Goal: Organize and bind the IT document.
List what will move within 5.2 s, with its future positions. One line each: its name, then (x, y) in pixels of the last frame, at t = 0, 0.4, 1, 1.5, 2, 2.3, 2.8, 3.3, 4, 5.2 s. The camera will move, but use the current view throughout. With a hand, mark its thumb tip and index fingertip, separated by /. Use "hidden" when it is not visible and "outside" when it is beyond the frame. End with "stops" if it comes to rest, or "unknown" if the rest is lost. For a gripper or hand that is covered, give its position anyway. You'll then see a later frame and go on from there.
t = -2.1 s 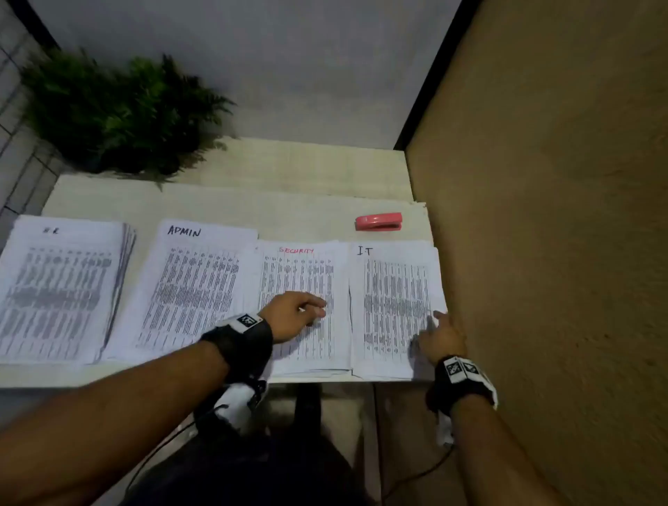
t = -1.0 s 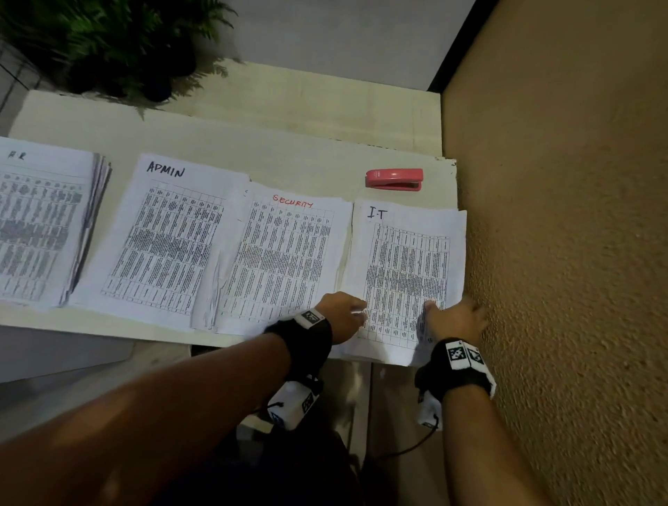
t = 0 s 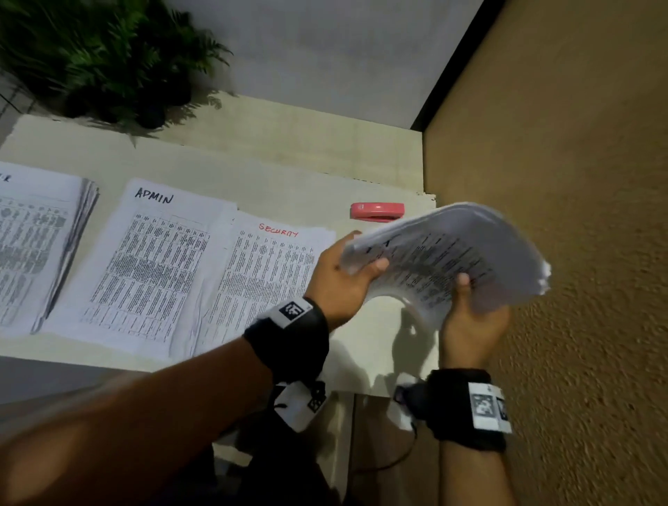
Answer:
paper stack labeled IT: (444, 261) (452, 267) (444, 246) (442, 259) (396, 250) (389, 240) (434, 244) (352, 232) (323, 219) (361, 249)
pink stapler: (377, 211) (377, 211) (377, 211) (377, 211) (377, 211) (377, 211) (377, 211) hidden hidden (403, 78)
left hand: (383, 258)/(378, 241) (394, 247)/(404, 229) (392, 220)/(401, 213) (402, 235)/(403, 208) (350, 198)/(358, 196) (335, 191)/(338, 158) (387, 233)/(391, 196) (299, 186)/(304, 177) (287, 174)/(296, 175) (344, 201)/(348, 222)
right hand: (460, 275)/(477, 269) (514, 260)/(549, 252) (494, 243)/(483, 235) (475, 263)/(464, 260) (465, 237)/(452, 229) (454, 225)/(450, 221) (509, 234)/(493, 231) (427, 188)/(425, 185) (391, 228)/(399, 230) (412, 6)/(411, 16)

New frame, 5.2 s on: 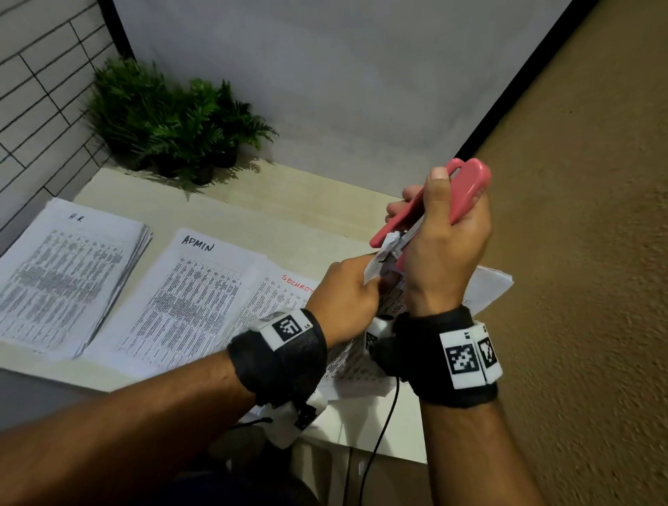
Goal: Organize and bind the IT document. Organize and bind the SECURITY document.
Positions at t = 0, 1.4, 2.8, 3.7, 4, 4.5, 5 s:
paper stack labeled IT: (391, 313) (390, 343) (386, 352) stops
paper stack labeled SECURITY: (271, 313) (271, 313) (271, 313) (268, 307) (258, 291) (228, 245) (155, 272)
pink stapler: (433, 209) (487, 330) (368, 277) stops
left hand: (376, 273)/(382, 291) (370, 284)/(374, 274) (264, 323)/(246, 294) (256, 320)/(252, 297) (245, 320)/(243, 293) (256, 315)/(248, 293) (253, 279)/(246, 253)
right hand: (440, 168)/(438, 169) (464, 308)/(472, 314) (378, 294)/(375, 286) (330, 329)/(345, 312) (343, 300)/(357, 295) (338, 285)/(353, 263) (331, 272)/(346, 266)

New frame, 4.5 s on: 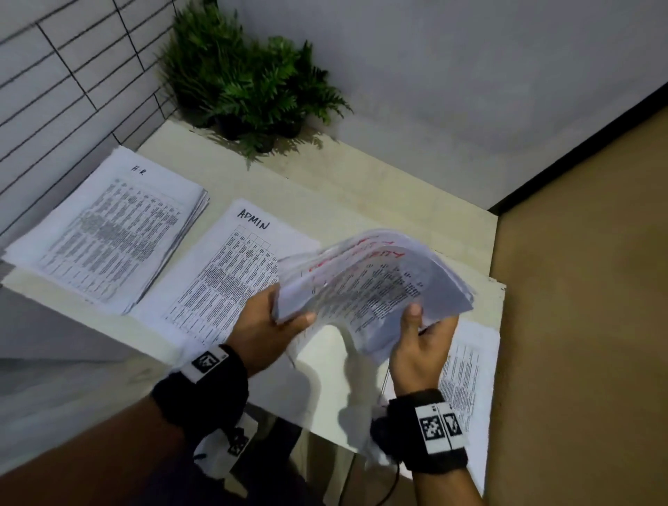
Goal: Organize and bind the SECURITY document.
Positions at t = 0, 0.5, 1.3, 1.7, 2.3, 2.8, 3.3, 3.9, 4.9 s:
paper stack labeled SECURITY: (371, 287) (355, 331) (359, 324) (359, 315) (357, 309) (332, 289) (328, 290) (341, 305) (344, 301)
pink stapler: (439, 289) (439, 289) (439, 289) (439, 289) (439, 289) (418, 284) (503, 234) (387, 184) (401, 188)
left hand: (314, 318)/(310, 292) (329, 287)/(331, 259) (320, 287)/(326, 288) (314, 285)/(328, 273) (312, 288)/(306, 289) (299, 267)/(301, 282) (310, 265)/(303, 287) (327, 270)/(315, 293) (331, 273)/(325, 295)
right hand: (412, 303)/(434, 282) (416, 294)/(430, 286) (402, 289)/(422, 283) (389, 293)/(399, 286) (383, 292)/(391, 298) (418, 298)/(424, 280) (488, 219)/(511, 228) (371, 158)/(388, 156) (394, 154)/(395, 164)

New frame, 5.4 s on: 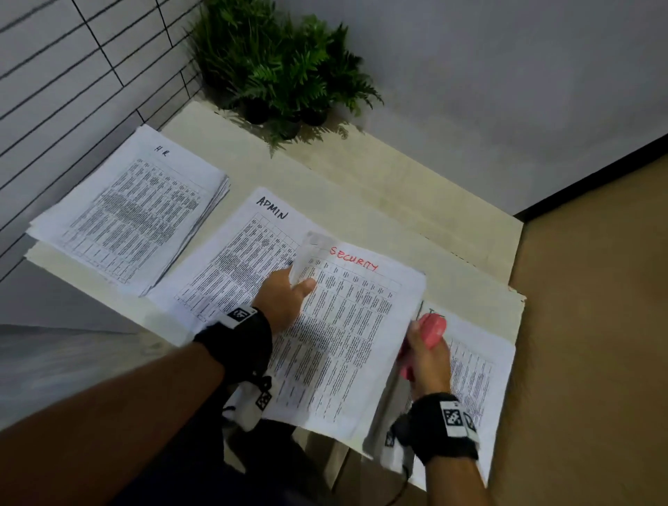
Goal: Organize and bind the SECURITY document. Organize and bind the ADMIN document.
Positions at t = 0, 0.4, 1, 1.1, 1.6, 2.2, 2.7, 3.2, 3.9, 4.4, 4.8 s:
paper stack labeled ADMIN: (235, 269) (235, 269) (235, 269) (235, 269) (258, 273) (252, 278) (232, 283) (238, 294) (231, 294) (214, 233) (208, 207)
pink stapler: (424, 339) (408, 339) (423, 320) (423, 314) (277, 264) (246, 267) (288, 226) (242, 220) stops
left hand: (312, 278)/(308, 288) (325, 287)/(317, 290) (326, 334)/(309, 283) (321, 317)/(305, 268) (224, 267)/(201, 238) (219, 264)/(202, 251) (195, 274)/(184, 265) (202, 285)/(193, 272) (207, 284)/(197, 275) (187, 259)/(165, 222) (186, 243)/(169, 224)
right hand: (409, 321)/(404, 331) (383, 335)/(392, 339) (404, 328)/(423, 328) (406, 324)/(432, 323) (288, 291)/(293, 294) (295, 297)/(313, 295) (355, 253)/(359, 238) (312, 262)/(319, 249) (269, 278)/(292, 282) (276, 234)/(287, 239) (268, 234)/(270, 225)

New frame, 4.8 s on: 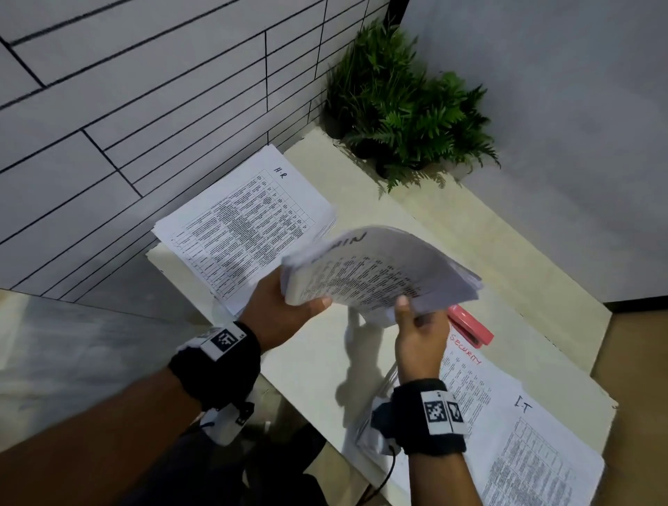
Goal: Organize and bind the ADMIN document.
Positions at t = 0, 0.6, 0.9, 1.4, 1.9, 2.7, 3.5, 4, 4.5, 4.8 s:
paper stack labeled ADMIN: (374, 273) (371, 278) (371, 280) (376, 289) (367, 273) (369, 274) (408, 278) (427, 311) (410, 311) (403, 308)
pink stapler: (469, 324) (469, 324) (469, 324) (469, 324) (469, 324) (460, 315) (621, 239) (611, 222) (549, 218) (533, 221)
left hand: (330, 296)/(319, 275) (326, 247)/(333, 253) (307, 224)/(326, 233) (339, 248)/(321, 216) (329, 251)/(326, 252) (313, 250)/(315, 255) (387, 238)/(376, 264) (411, 273)/(397, 299) (392, 273)/(395, 291) (382, 285)/(387, 298)
right hand: (399, 297)/(404, 290) (456, 266)/(448, 259) (480, 268)/(472, 250) (467, 275)/(488, 252) (455, 268)/(446, 265) (449, 325)/(465, 310) (580, 221)/(588, 201) (540, 194)/(545, 171) (501, 188)/(507, 175) (500, 182)/(489, 186)

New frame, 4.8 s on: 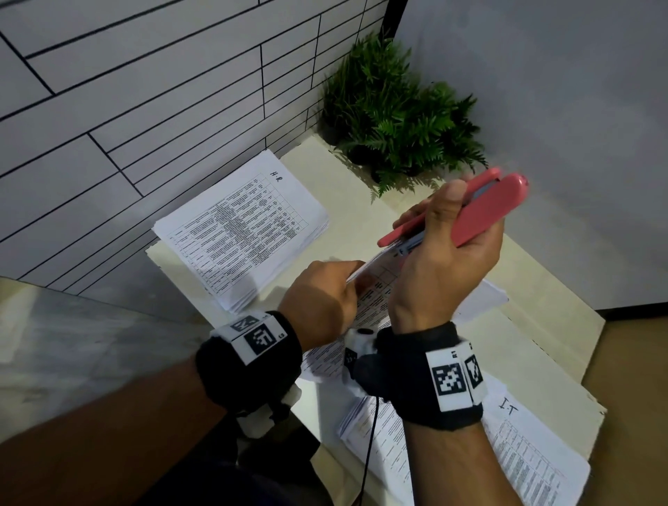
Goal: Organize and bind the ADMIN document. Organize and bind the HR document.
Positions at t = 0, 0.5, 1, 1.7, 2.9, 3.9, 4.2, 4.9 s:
paper stack labeled ADMIN: (378, 303) (378, 309) (355, 316) (314, 333) (275, 320) stops
paper stack labeled HR: (240, 230) (240, 230) (240, 230) (240, 230) (236, 219) (203, 155) (187, 170) (177, 170)
pink stapler: (459, 214) (469, 223) (520, 271) (428, 301) (415, 286) stops
left hand: (358, 280)/(363, 293) (354, 289)/(375, 286) (335, 259)/(329, 270) (313, 272)/(302, 278) (227, 251)/(194, 207) (213, 188)/(198, 177) (208, 211)/(182, 175) (190, 180)/(189, 180)
right hand: (453, 183)/(450, 188) (467, 182)/(447, 210) (504, 241)/(525, 246) (425, 313)/(430, 300) (273, 244)/(307, 253) (290, 212)/(300, 196) (265, 209)/(287, 195) (278, 201)/(290, 198)

